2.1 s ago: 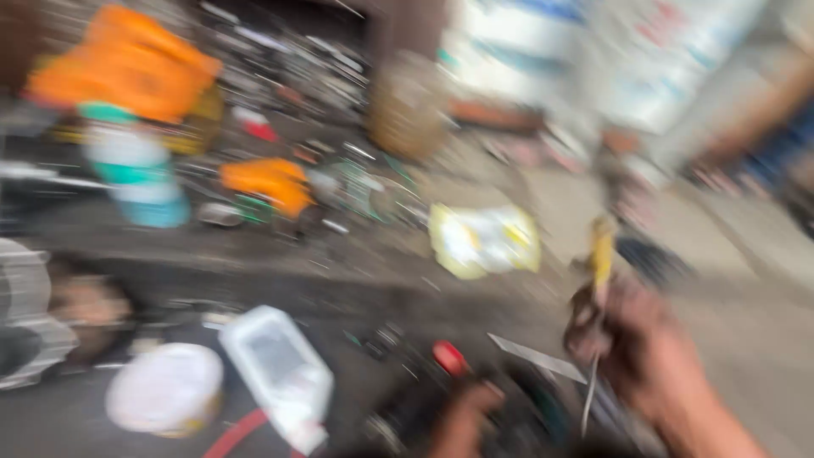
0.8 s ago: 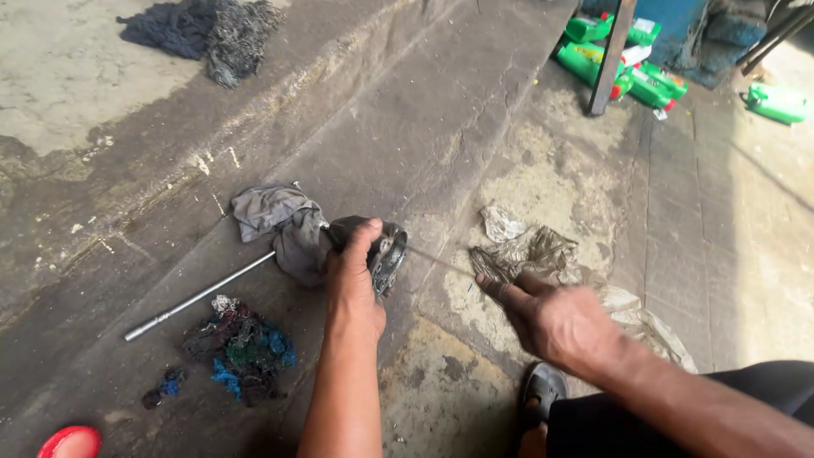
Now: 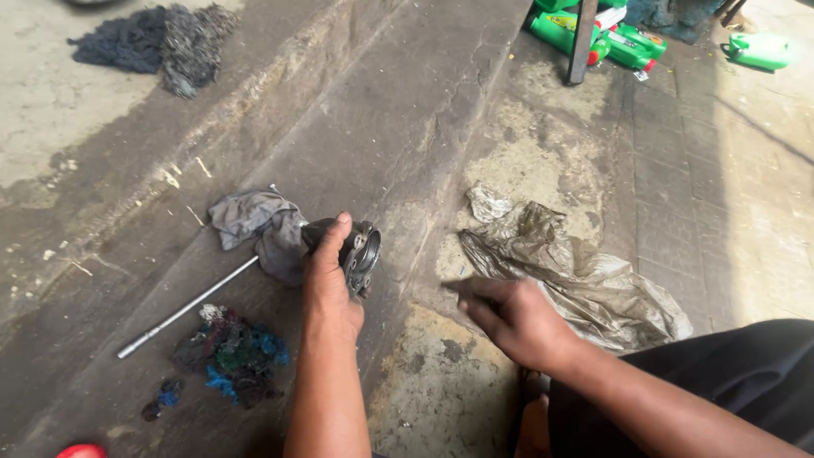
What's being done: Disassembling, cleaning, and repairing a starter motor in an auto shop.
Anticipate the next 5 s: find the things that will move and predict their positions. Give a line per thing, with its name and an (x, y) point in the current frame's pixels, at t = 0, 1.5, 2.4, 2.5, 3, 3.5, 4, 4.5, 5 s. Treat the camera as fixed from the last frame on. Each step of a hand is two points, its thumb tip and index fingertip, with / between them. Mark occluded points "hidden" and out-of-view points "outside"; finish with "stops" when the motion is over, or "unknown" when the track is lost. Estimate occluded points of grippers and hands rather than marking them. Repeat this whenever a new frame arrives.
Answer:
dark metal starter motor housing: (352, 254) (352, 260) (351, 257) (353, 253) (354, 244) (336, 246) (338, 242) (329, 244) (323, 243)
yellow-handled screwdriver: (448, 285) (440, 269) (427, 296) (439, 282) (445, 290) (419, 316) (419, 309) (419, 313) (421, 331)
left hand: (346, 221)/(345, 221) (334, 220)/(357, 232) (308, 225)/(358, 226) (309, 227)/(351, 220) (314, 241)/(336, 229) (307, 240)/(320, 223) (314, 238)/(332, 223) (306, 241)/(321, 224) (284, 238)/(324, 210)
right hand: (463, 307)/(448, 282) (458, 283)/(449, 264) (463, 309)/(442, 299) (470, 295)/(451, 283) (476, 327)/(460, 295) (433, 338)/(424, 317) (445, 339)/(428, 319) (448, 338)/(430, 311) (448, 343)/(432, 346)

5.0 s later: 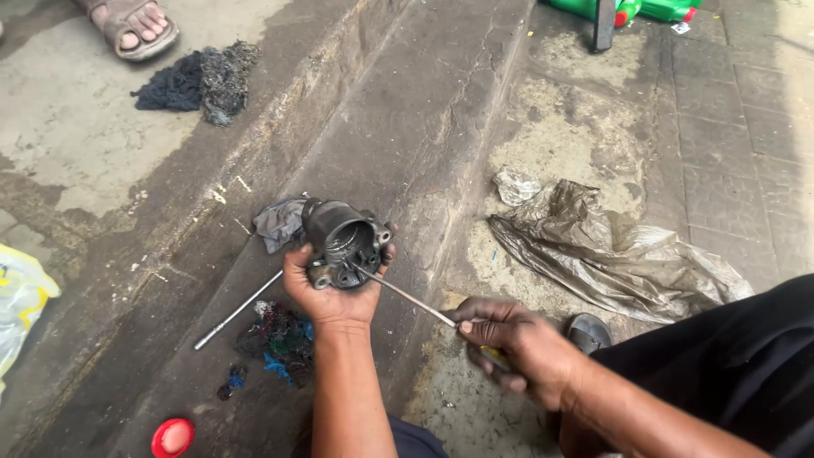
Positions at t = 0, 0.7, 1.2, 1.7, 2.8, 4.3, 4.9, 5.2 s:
dark metal starter motor housing: (343, 244) (350, 250) (343, 252) (340, 247) (351, 249) (368, 265) (368, 262) (369, 252)
yellow-handled screwdriver: (443, 318) (453, 283) (462, 318) (479, 295) (396, 281) (410, 280) (417, 285) (406, 276)
left hand: (307, 244)/(342, 214) (330, 243)/(340, 234) (314, 242)/(332, 227) (307, 252)/(324, 235) (311, 248)/(339, 221) (338, 245)/(363, 239) (334, 246)/(365, 235) (325, 243)/(358, 229)
right hand: (469, 327)/(455, 332) (476, 300)/(461, 277) (477, 332)/(462, 312) (498, 321)/(488, 306) (418, 299)/(404, 284) (439, 292)/(442, 298) (445, 315)/(425, 290) (428, 307)/(412, 277)

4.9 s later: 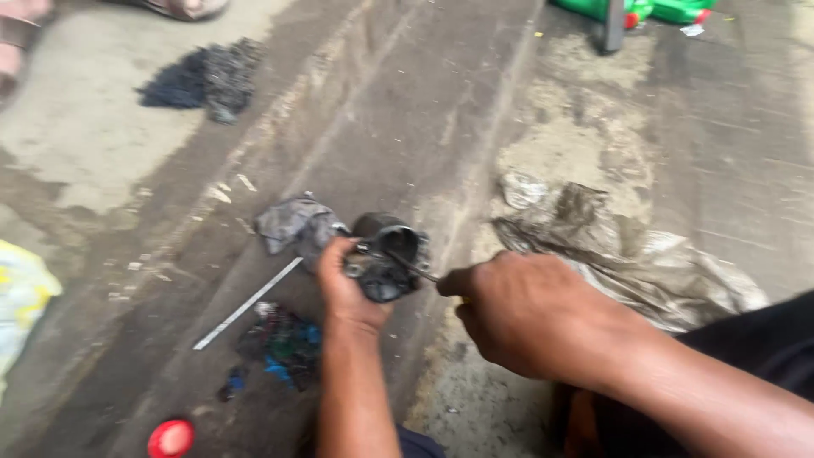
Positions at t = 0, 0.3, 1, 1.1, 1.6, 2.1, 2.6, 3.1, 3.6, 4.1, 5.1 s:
dark metal starter motor housing: (384, 256) (385, 245) (380, 240) (382, 245) (359, 242) (366, 242) (373, 244) (375, 248) (373, 249) (377, 252) (380, 255)
yellow-handled screwdriver: (435, 280) (424, 270) (442, 258) (436, 284) (435, 310) (450, 271) (468, 274) (450, 274) (442, 252) (448, 265) (446, 270)
left hand: (350, 238)/(382, 228) (341, 236)/(374, 222) (350, 239)/(363, 215) (339, 228)/(361, 209) (322, 229)/(345, 209) (337, 229)/(348, 218) (343, 221)/(334, 215) (339, 222)/(340, 223) (349, 222)/(337, 225) (354, 223)/(343, 224) (355, 220)/(342, 230)
right hand: (463, 311)/(442, 285) (446, 302)/(430, 271) (496, 303)/(456, 251) (453, 309)/(438, 284) (462, 330)/(435, 317) (471, 290)/(455, 268) (478, 287)/(467, 282) (469, 281)/(445, 276) (485, 268)/(452, 252) (482, 284)/(450, 261) (470, 286)/(452, 276)

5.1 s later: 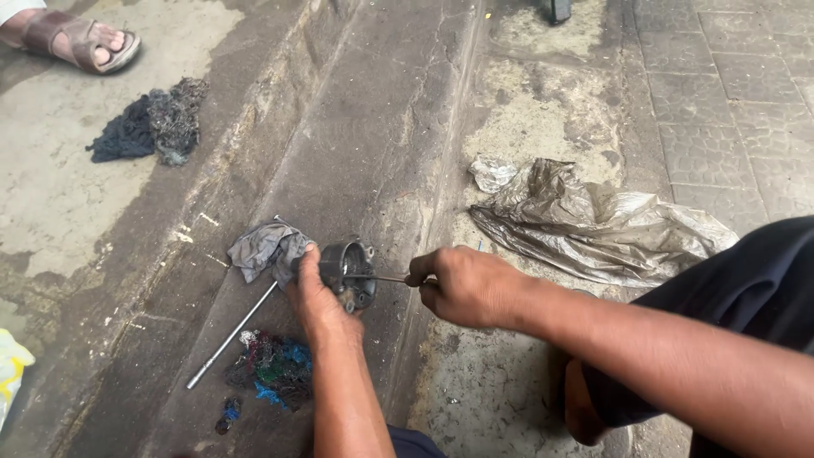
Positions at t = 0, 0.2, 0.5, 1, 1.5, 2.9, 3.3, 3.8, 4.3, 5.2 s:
yellow-handled screwdriver: (404, 280) (391, 253) (383, 288) (382, 291) (391, 298) (373, 305) (369, 320) (411, 302) (383, 320) (398, 332)
left hand: (308, 246)/(302, 256) (298, 250)/(315, 249) (291, 255)/(306, 252) (287, 258)/(311, 244) (292, 257)/(309, 244) (303, 254)/(329, 243) (292, 259)/(325, 237) (300, 255)/(317, 239) (289, 255)/(303, 234) (303, 262)/(312, 251)
right hand: (430, 291)/(413, 284) (424, 266)/(396, 253) (400, 296)/(387, 290) (408, 297)/(389, 295) (407, 309)/(395, 302) (397, 346)/(412, 342) (394, 390)/(412, 374) (442, 326)/(426, 300) (403, 331)/(385, 318) (419, 342)/(403, 339)

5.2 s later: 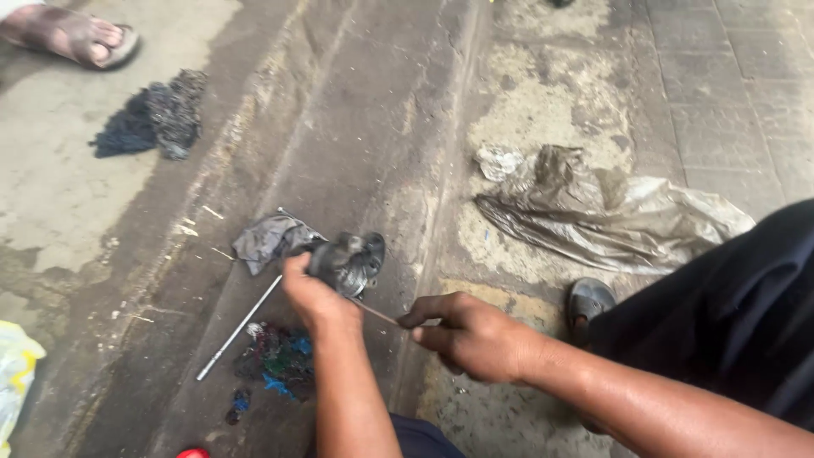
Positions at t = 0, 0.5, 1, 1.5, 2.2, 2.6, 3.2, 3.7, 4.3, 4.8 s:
dark metal starter motor housing: (345, 262) (360, 267) (349, 276) (332, 275) (352, 301) (239, 326) (203, 401) (226, 334) (301, 278) (288, 320)
yellow-handled screwdriver: (398, 323) (411, 292) (406, 307) (476, 257) (361, 151) (368, 212) (368, 197) stops
grey cloth rag: (270, 239) (270, 239) (270, 239) (270, 239) (270, 239) (270, 239) (264, 272) (321, 272) (372, 253) (414, 408)
left hand: (302, 254)/(311, 243) (323, 235)/(322, 240) (313, 243)/(319, 245) (307, 249)/(296, 253) (393, 296)/(314, 291) (287, 285)/(201, 327) (99, 416)/(165, 380) (161, 332)/(184, 315) (262, 275)/(277, 260) (271, 317)/(252, 270)
right hand: (418, 334)/(402, 331) (425, 308)/(416, 300) (418, 313)/(410, 314) (481, 264)/(462, 260) (360, 161)/(342, 148) (379, 218)/(362, 205) (260, 257)/(245, 219) (332, 221)/(344, 213) (375, 345)/(315, 313) (386, 370)/(328, 358)

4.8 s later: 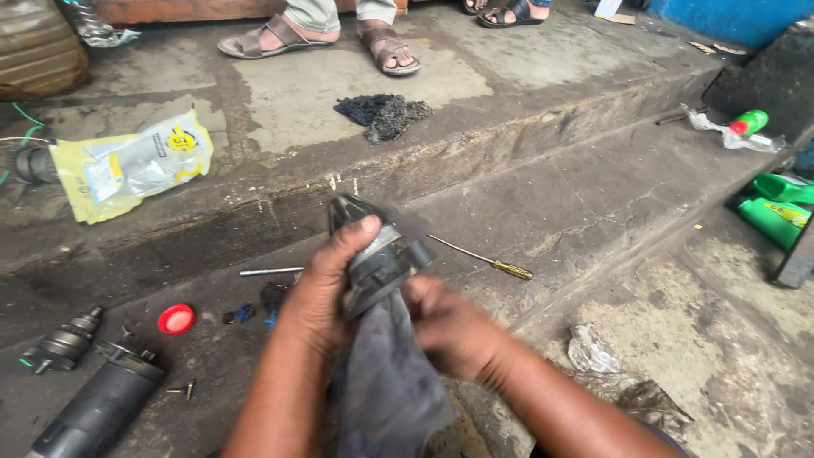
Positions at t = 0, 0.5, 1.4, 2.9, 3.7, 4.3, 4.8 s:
dark metal starter motor housing: (375, 252) (386, 248) (371, 247) (365, 257) (354, 234) (359, 257) (389, 262)
grey cloth rag: (388, 375) (468, 357) (386, 334) (419, 315) (362, 327) (400, 295) (372, 313)
left hand: (376, 232)/(383, 215) (359, 258)/(389, 229) (396, 254)/(380, 252) (400, 260)/(385, 258) (367, 238)/(393, 233) (383, 257)/(376, 260) (379, 253)/(393, 256)
right hand: (392, 344)/(369, 301) (388, 317)/(377, 319) (384, 315)/(378, 295) (384, 329)/(379, 289) (366, 323)/(352, 295) (381, 347)/(362, 300) (388, 349)/(384, 323)

